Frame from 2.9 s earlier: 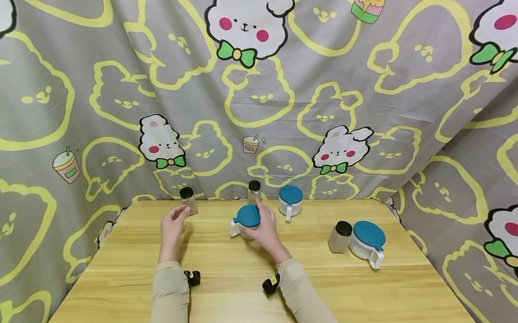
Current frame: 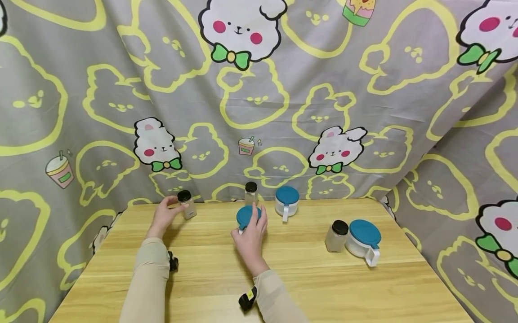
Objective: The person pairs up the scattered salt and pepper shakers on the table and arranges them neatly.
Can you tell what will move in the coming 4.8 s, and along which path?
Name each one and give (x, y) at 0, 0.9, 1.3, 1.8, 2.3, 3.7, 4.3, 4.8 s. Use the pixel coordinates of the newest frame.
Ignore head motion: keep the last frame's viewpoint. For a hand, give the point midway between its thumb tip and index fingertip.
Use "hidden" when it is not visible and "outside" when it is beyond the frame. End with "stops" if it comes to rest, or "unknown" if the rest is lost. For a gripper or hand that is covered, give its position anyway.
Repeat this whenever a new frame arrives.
glass shaker with black cap: (186, 205) (191, 206) (192, 206) (192, 206) (191, 207) (193, 206) (194, 210) (196, 213)
left hand: (180, 202) (186, 205) (190, 202) (191, 203) (190, 203) (192, 201) (194, 204) (197, 207)

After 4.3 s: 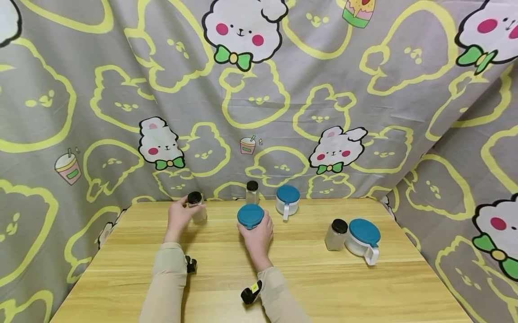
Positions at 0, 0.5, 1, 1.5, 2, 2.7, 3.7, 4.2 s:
glass shaker with black cap: (197, 207) (199, 210) (201, 214) (204, 215) (208, 217) (214, 218) (228, 220) (237, 221)
white seasoning pot with blue lid: (251, 222) (251, 223) (253, 224) (257, 225) (258, 225) (262, 227) (273, 228) (279, 228)
left hand: (196, 201) (199, 205) (203, 210) (206, 211) (210, 213) (215, 214) (230, 216) (240, 217)
right hand: (251, 218) (252, 219) (253, 220) (256, 221) (258, 221) (261, 223) (274, 224) (279, 224)

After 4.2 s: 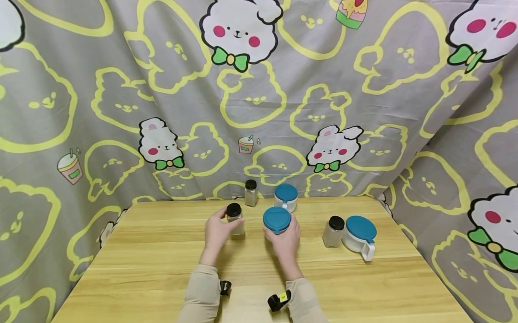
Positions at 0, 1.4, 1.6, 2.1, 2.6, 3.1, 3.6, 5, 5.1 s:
glass shaker with black cap: (236, 219) (256, 223) (257, 224) (260, 226) (262, 227) (263, 229) (264, 231) stops
white seasoning pot with blue lid: (277, 225) (287, 226) (288, 227) (292, 228) (293, 229) (293, 230) hidden (294, 233) (294, 233)
left hand: (239, 215) (260, 220) (262, 220) (265, 222) (267, 223) (268, 225) (268, 227) stops
right hand: (277, 221) (286, 223) (288, 223) (293, 224) stops

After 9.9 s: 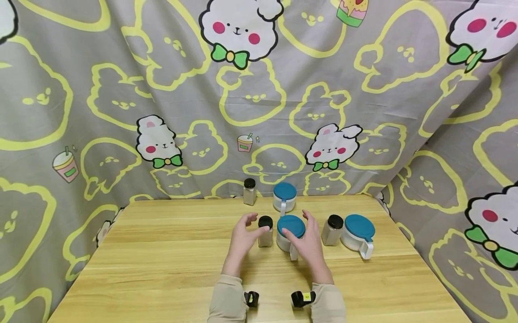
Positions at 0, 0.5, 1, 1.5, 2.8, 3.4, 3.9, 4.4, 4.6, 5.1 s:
left hand: (263, 221) (257, 217) (246, 214) (239, 209) (242, 196) (244, 193) (245, 190) (249, 188) stops
right hand: (295, 220) (299, 217) (296, 213) (290, 205) (286, 191) stops

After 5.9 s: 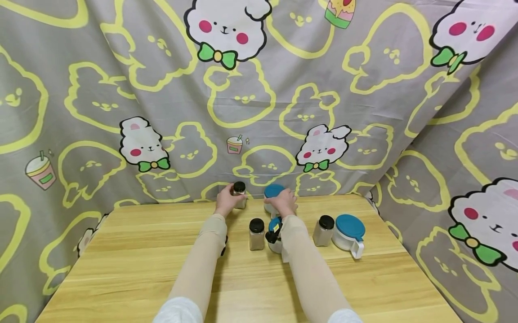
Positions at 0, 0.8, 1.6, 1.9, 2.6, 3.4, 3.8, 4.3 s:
glass shaker with black cap: (240, 195) (237, 196) (234, 196) (232, 196) (229, 198) (224, 200) (218, 199) (211, 201)
white seasoning pot with blue lid: (275, 198) (273, 197) (273, 196) (272, 196) (266, 196) (258, 196) (251, 196) (243, 198)
left hand: (241, 190) (239, 192) (237, 192) (235, 193) (232, 193) (225, 194) (220, 194) (212, 196)
right hand: (276, 196) (274, 195) (274, 194) (273, 195) (267, 194) (258, 193) (252, 194) (244, 195)

